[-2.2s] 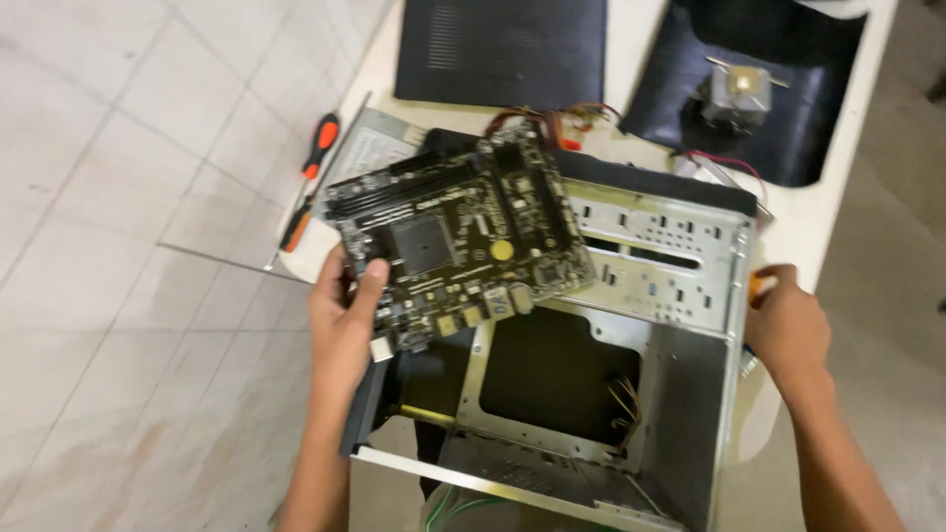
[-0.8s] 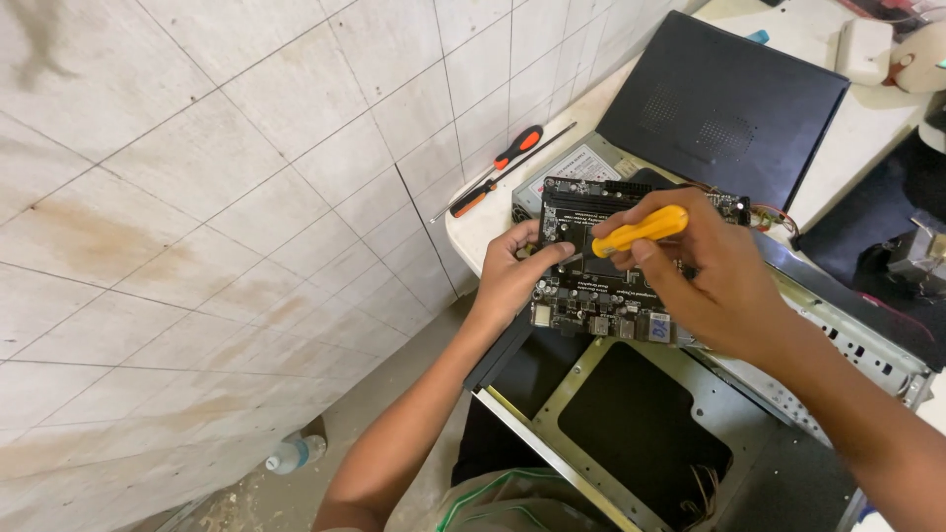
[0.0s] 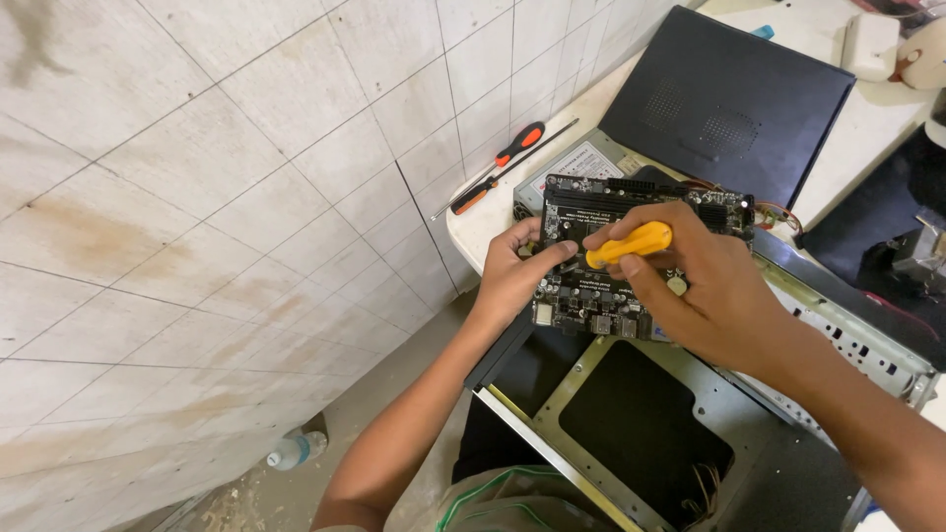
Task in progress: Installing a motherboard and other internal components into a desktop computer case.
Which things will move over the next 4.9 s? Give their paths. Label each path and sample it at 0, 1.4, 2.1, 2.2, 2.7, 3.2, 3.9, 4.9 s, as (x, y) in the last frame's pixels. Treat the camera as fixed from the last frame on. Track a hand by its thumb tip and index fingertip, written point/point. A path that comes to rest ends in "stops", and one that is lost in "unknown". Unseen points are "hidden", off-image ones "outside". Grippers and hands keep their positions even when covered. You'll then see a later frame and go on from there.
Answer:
yellow-handled screwdriver: (612, 251) (586, 245) (595, 252) (590, 250) (582, 248) (584, 245) (580, 253) (587, 247)
left hand: (571, 244)/(567, 237) (568, 245)/(571, 223) (568, 243)/(566, 222) (568, 244)/(567, 222) (568, 245)/(572, 227) (565, 247)/(570, 232) (567, 246)/(571, 233) (574, 245)/(568, 216)
right hand: (627, 259)/(618, 232) (602, 245)/(606, 237) (593, 253)/(619, 231) (625, 249)/(596, 230) (641, 228)/(636, 253) (658, 221)/(585, 237) (633, 231)/(630, 257) (640, 242)/(649, 261)

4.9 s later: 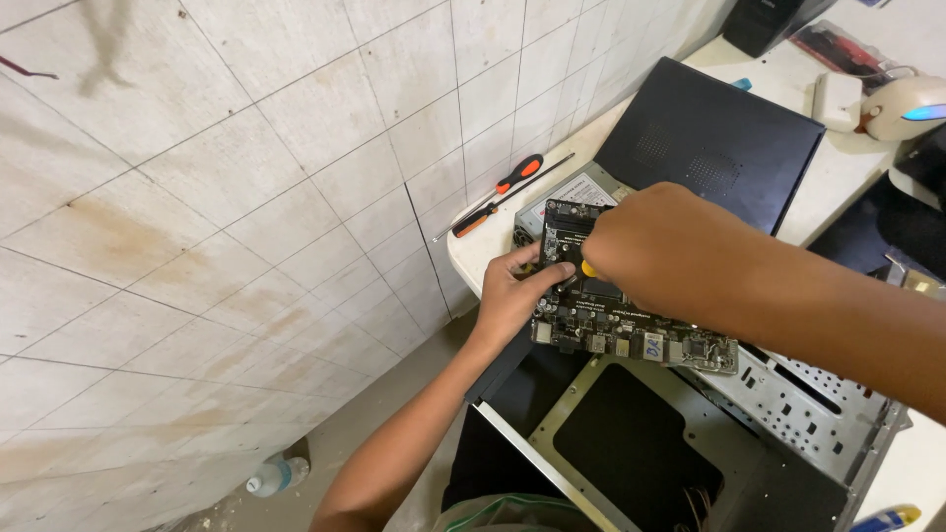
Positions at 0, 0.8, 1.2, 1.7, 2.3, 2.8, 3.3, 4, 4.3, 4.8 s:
yellow-handled screwdriver: (590, 267) (579, 269) (589, 268) (607, 228) (606, 233) (605, 231) (587, 228) (583, 226) (597, 228) (602, 219)
right hand: (639, 264)/(648, 281) (586, 270)/(616, 265) (591, 271)/(625, 263) (621, 229)/(642, 226) (625, 238)/(644, 236) (626, 237)/(650, 236) (594, 222)/(627, 222) (597, 219)/(616, 209) (603, 243)/(606, 206) (597, 229)/(614, 209)

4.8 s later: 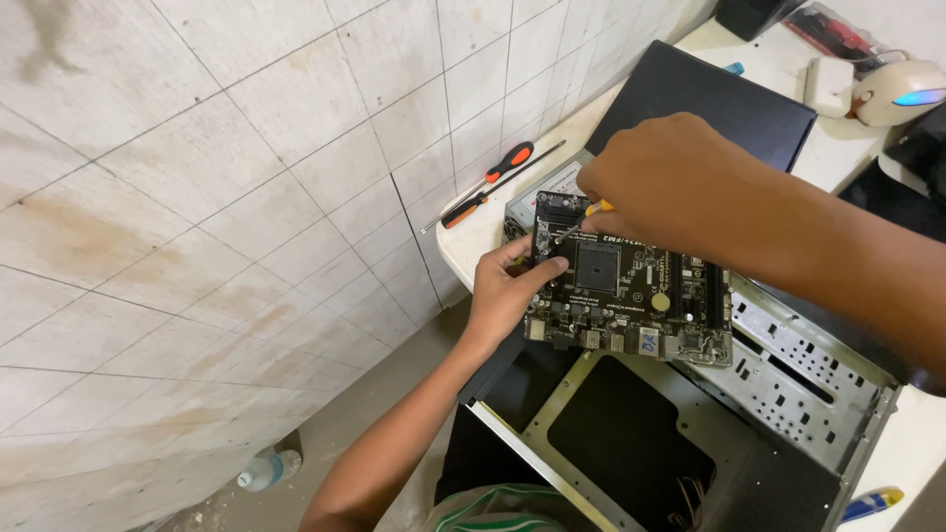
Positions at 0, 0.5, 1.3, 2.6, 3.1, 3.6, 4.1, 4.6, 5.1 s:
yellow-handled screwdriver: (599, 208) (599, 212) (604, 216) (568, 217) (584, 222) (582, 220) (585, 223) (571, 227) (590, 214)
right hand: (593, 219)/(610, 197) (597, 223)/(616, 203) (598, 229)/(638, 218) (586, 219)/(586, 180) (577, 241)/(604, 211) (585, 226)/(594, 209) (594, 226)/(601, 210) (569, 218)/(606, 223) (599, 221)/(612, 213)

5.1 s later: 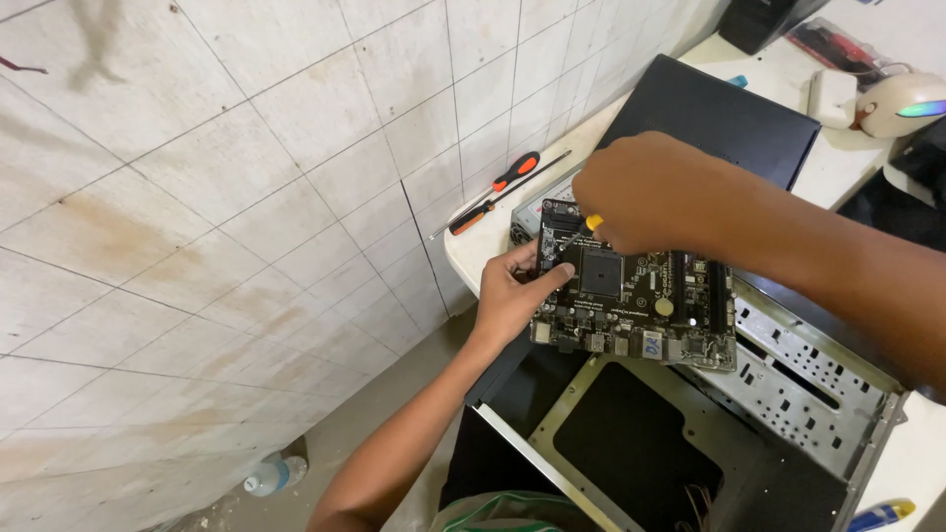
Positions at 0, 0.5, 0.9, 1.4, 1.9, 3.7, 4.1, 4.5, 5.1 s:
black motherboard: (633, 285) (638, 286) (634, 287) (631, 291) (626, 285) (656, 286) stops
yellow-handled screwdriver: (593, 222) (582, 233) (720, 305) outside (833, 510) hidden hidden hidden hidden
black plastic cooler bracket: hidden hidden hidden hidden hidden outside (646, 262) (657, 259) (659, 263)
left hand: (575, 266)/(559, 228) (581, 264)/(559, 230) (563, 252)/(566, 258) (558, 245)/(550, 261) (567, 249)/(558, 254) (609, 260)/(621, 237) (656, 284)/(661, 235) (651, 270)/(651, 242) (673, 260)/(661, 251)
right hand: (602, 228)/(614, 221) (590, 223)/(605, 210) (723, 321)/(713, 303) (944, 526)/outside (827, 497)/(831, 506) outside (679, 267)/(667, 242) (678, 265)/(664, 233) (658, 277)/(685, 220)

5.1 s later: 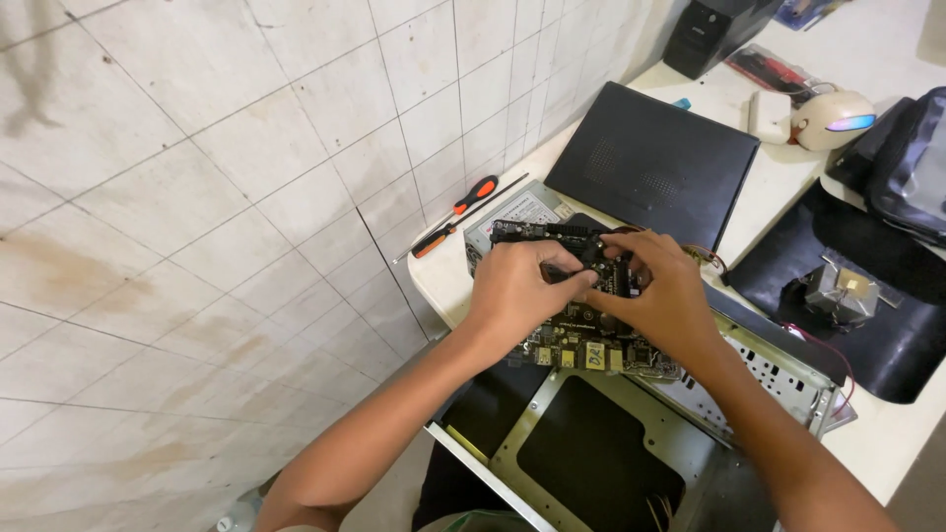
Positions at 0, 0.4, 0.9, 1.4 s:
left hand: (585, 272)/(578, 264) (574, 265)/(583, 252) (578, 280)/(591, 261) (572, 287)/(587, 272)
right hand: (582, 289)/(604, 235) (592, 319)/(598, 263) (588, 321)/(598, 268) (581, 322)/(589, 265)

